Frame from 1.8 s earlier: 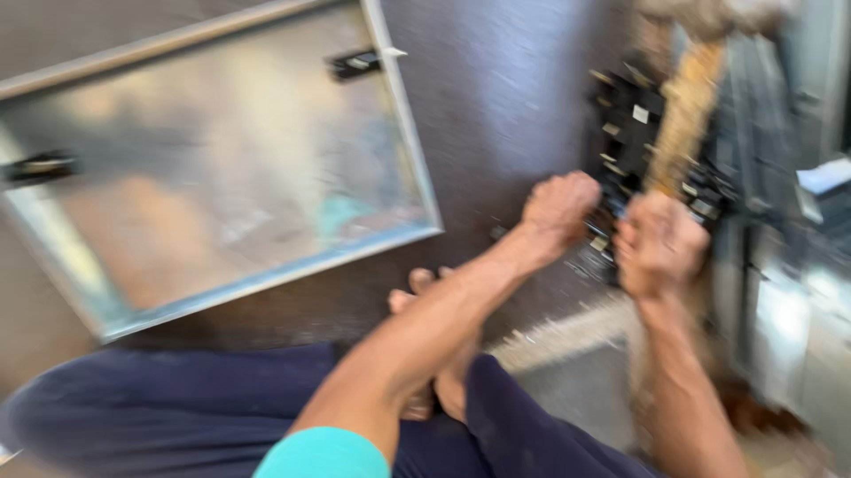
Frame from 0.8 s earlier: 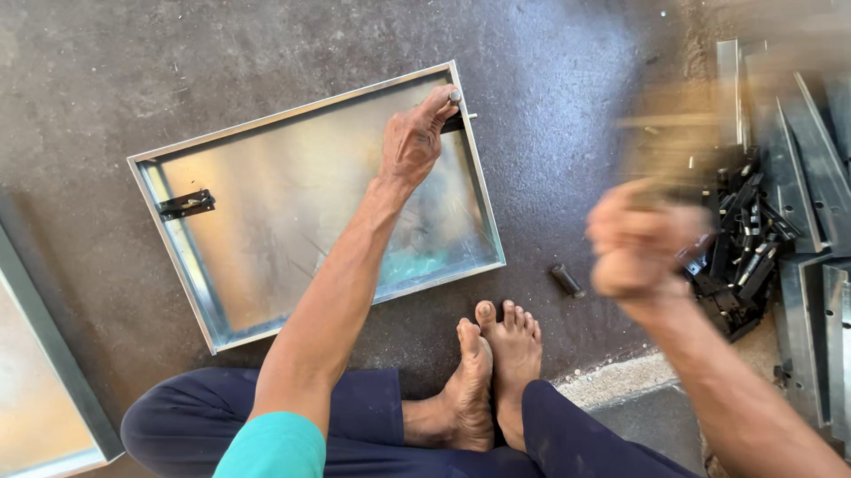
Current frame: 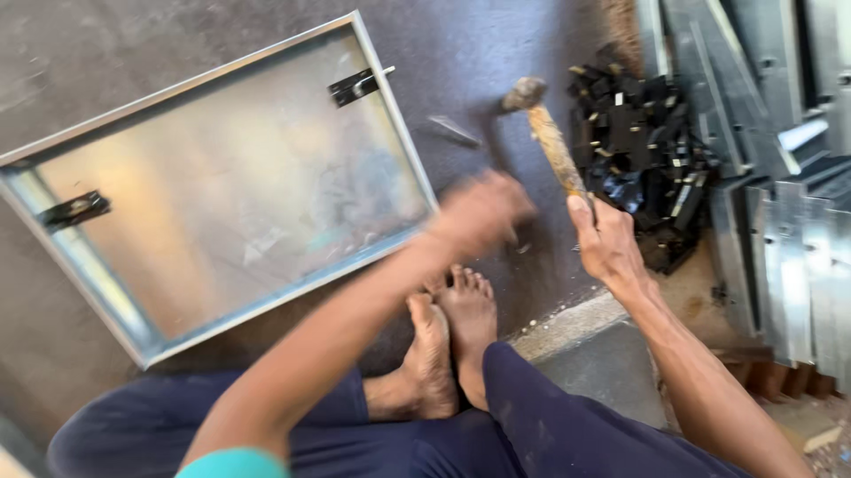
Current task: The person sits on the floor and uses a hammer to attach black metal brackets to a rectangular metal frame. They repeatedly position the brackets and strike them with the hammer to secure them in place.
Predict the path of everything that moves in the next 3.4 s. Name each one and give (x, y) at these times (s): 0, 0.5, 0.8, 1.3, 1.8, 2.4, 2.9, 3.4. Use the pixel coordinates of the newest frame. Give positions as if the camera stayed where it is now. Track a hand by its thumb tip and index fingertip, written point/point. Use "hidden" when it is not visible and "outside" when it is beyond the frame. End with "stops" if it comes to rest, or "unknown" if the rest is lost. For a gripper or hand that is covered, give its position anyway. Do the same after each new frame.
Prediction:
hammer with wooden handle: (553, 149) (529, 178) (519, 149) (525, 75) (532, 190) (540, 255) (519, 252) (498, 269)
shiny rectangular metal tray frame: (226, 193) (226, 193) (226, 193) (226, 193) (226, 193) (289, 176) (251, 243) (234, 290)
short thick dark metal punch: (516, 239) (384, 46) (397, 47) (396, 43) (413, 77) (589, 218) stops
black metal latch bracket: (355, 88) (355, 88) (355, 88) (355, 88) (379, 82) (400, 77) (349, 164) hidden
left hand: (498, 219)/(512, 197) (398, 60)/(393, 29) (396, 60)/(394, 27) (402, 56)/(392, 22) (408, 102)/(410, 80) (359, 100)/(346, 84) (349, 291)/(339, 281) (322, 273)/(305, 278)
right hand: (576, 196)/(578, 216) (556, 228)/(564, 253) (546, 202)/(551, 229) (527, 163)/(527, 191) (553, 232)/(566, 238) (614, 241)/(620, 240) (513, 254)/(513, 243) (435, 201)/(429, 169)

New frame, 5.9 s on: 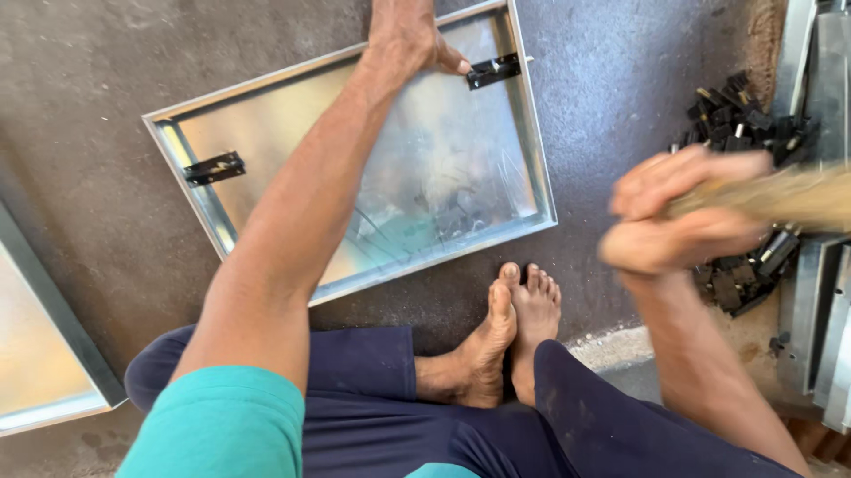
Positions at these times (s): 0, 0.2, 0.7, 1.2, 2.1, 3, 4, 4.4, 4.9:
hammer with wooden handle: (785, 197) (532, 191) (527, 134) (530, 182) (546, 176) stops
shiny rectangular metal tray frame: (366, 157) (366, 157) (366, 157) (366, 157) (334, 209) outside (74, 335) stops
metal tray frame with white patch: hidden hidden hidden hidden hidden hidden (797, 209) (340, 149) (309, 162)
black metal latch bracket: (493, 70) (493, 70) (493, 70) (493, 70) (446, 151) (28, 153) hidden hidden hidden
left hand: (464, 78)/outside (458, 69)/outside (459, 56)/outside (460, 67)/outside (345, 256)/(347, 250) (124, 240)/(97, 248) (537, 210)/(483, 99) (237, 209)/(190, 162) (445, 241)/(438, 220)
right hand: (658, 201)/(616, 195) (555, 244)/(555, 239) (552, 206)/(555, 226) (553, 238)/(548, 246) (473, 293)/(449, 274) (328, 232)/(323, 223) (720, 321)/(755, 225) (558, 220)/(554, 217) (745, 224)/(789, 174)

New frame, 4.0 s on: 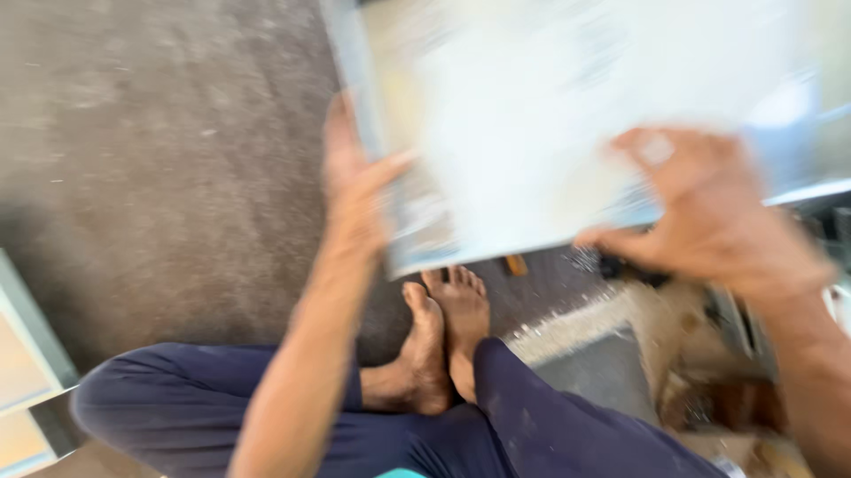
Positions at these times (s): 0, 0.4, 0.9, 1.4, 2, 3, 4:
metal tray frame with white patch: (585, 106) (257, 150) (241, 145) stops
black metal latch bracket: hidden hidden hidden (356, 158) (346, 161) (345, 124) (344, 125)
left hand: (414, 158)/(357, 79) (186, 223)/(138, 183) (376, 225)/(367, 208) (346, 187)/(338, 165) (345, 190)/(344, 170) (360, 183)/(354, 167) (377, 174)/(372, 165)
right hand: (587, 227)/(590, 141) (470, 189)/(467, 187) (640, 172)/(664, 123) (574, 242)/(593, 234) (565, 201)/(569, 199) (398, 145)/(397, 140) (398, 170)/(409, 163)

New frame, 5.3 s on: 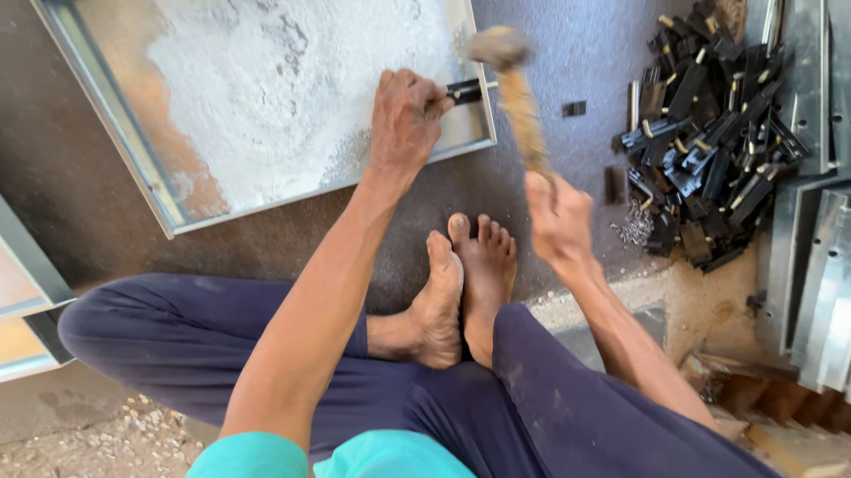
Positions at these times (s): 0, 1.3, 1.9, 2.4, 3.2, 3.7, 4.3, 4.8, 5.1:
hammer with wooden handle: (524, 122) (596, 180) (806, 209) (644, 155) (604, 188) (840, 244) (564, 162) (595, 236) (595, 236)
metal tray frame with white patch: (273, 80) (273, 80) (273, 80) (273, 80) (273, 80) (273, 80) (273, 80) (337, 68) (335, 80)
thin silver metal punch: (634, 106) (460, 25) (495, 57) (524, 48) (629, 250) stops
short thick dark metal punch: (616, 185) (616, 185) (616, 185) (568, 138) (471, 45) (493, 72) (496, 60) (520, 172) (520, 172)
black metal latch bracket: (463, 93) (561, 86) (561, 86) (561, 86) (561, 86) (561, 86) (561, 86) (587, 111) (575, 108)
left hand: (448, 93)/(439, 91) (470, 41)/(476, 33) (488, 71)/(498, 53) (509, 83)/(522, 68) (478, 58)/(489, 25) (479, 77)/(498, 61) (484, 74)/(495, 48) (461, 122)/(451, 99) (438, 174)/(414, 163)
right hand: (534, 176)/(537, 191) (599, 238)/(589, 263) (637, 208)/(620, 231) (650, 218)/(639, 242) (610, 248)/(600, 267) (703, 236)/(659, 221) (575, 220)/(568, 235) (649, 237)/(654, 232) (646, 225)/(649, 216)

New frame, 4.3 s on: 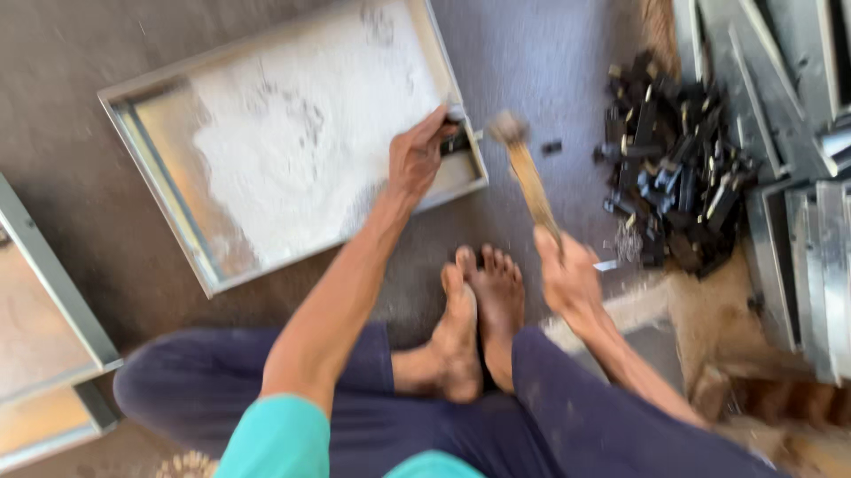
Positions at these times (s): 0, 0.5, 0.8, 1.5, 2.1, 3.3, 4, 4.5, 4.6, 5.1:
hammer with wooden handle: (529, 189) (572, 248) (572, 248) (559, 232) (505, 195) (515, 177) (488, 184) (522, 199) (553, 206) (555, 198)
metal tray frame with white patch: (295, 139) (322, 145) (322, 155) (297, 172) (272, 163) stops
short thick dark metal punch: (453, 116) (568, 100) stops
black metal latch bracket: (455, 141) (462, 147) (461, 142) (424, 129) stops
left hand: (442, 129)/(447, 107) (429, 170)/(416, 153) (417, 216)/(394, 210) (417, 194)/(404, 187) (421, 197)/(414, 194) (417, 143)/(410, 147) (433, 114)/(409, 112) (430, 118)/(415, 116) (430, 106)/(414, 106) (440, 175)/(407, 153)
right hand: (547, 236)/(547, 251) (622, 241)/(627, 236) (612, 230)/(613, 221) (547, 254)/(565, 222) (522, 237)/(529, 251) (529, 227)/(535, 237) (518, 223)/(525, 241) (537, 233)/(542, 246) (563, 260)/(570, 270) (558, 221)/(571, 200)

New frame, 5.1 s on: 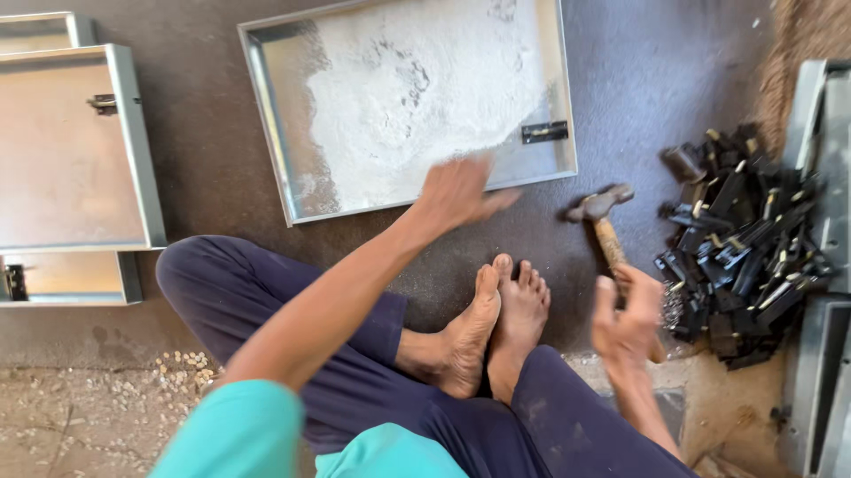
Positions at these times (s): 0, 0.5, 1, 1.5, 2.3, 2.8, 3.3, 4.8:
hammer with wooden handle: (613, 255) (593, 264) stops
metal tray frame with white patch: (410, 100) (482, 48) (344, 105) stops
black metal latch bracket: hidden hidden hidden (624, 200) (635, 190) (620, 167) (628, 148) (479, 78)
left hand: (505, 197)/(481, 166) (314, 113)/(262, 2) (426, 217)/(405, 210) (502, 209)/(491, 195) (602, 213)/(609, 210) (515, 158)/(520, 144) (622, 155)/(618, 148) (459, 91)/(461, 80)
right hand: (603, 279)/(622, 265) (565, 160)/(586, 122) (671, 220)/(680, 183) (544, 267)/(543, 251) (643, 303)/(653, 299) (670, 293)/(670, 282) (663, 263)/(663, 261) (511, 68)/(515, 61)

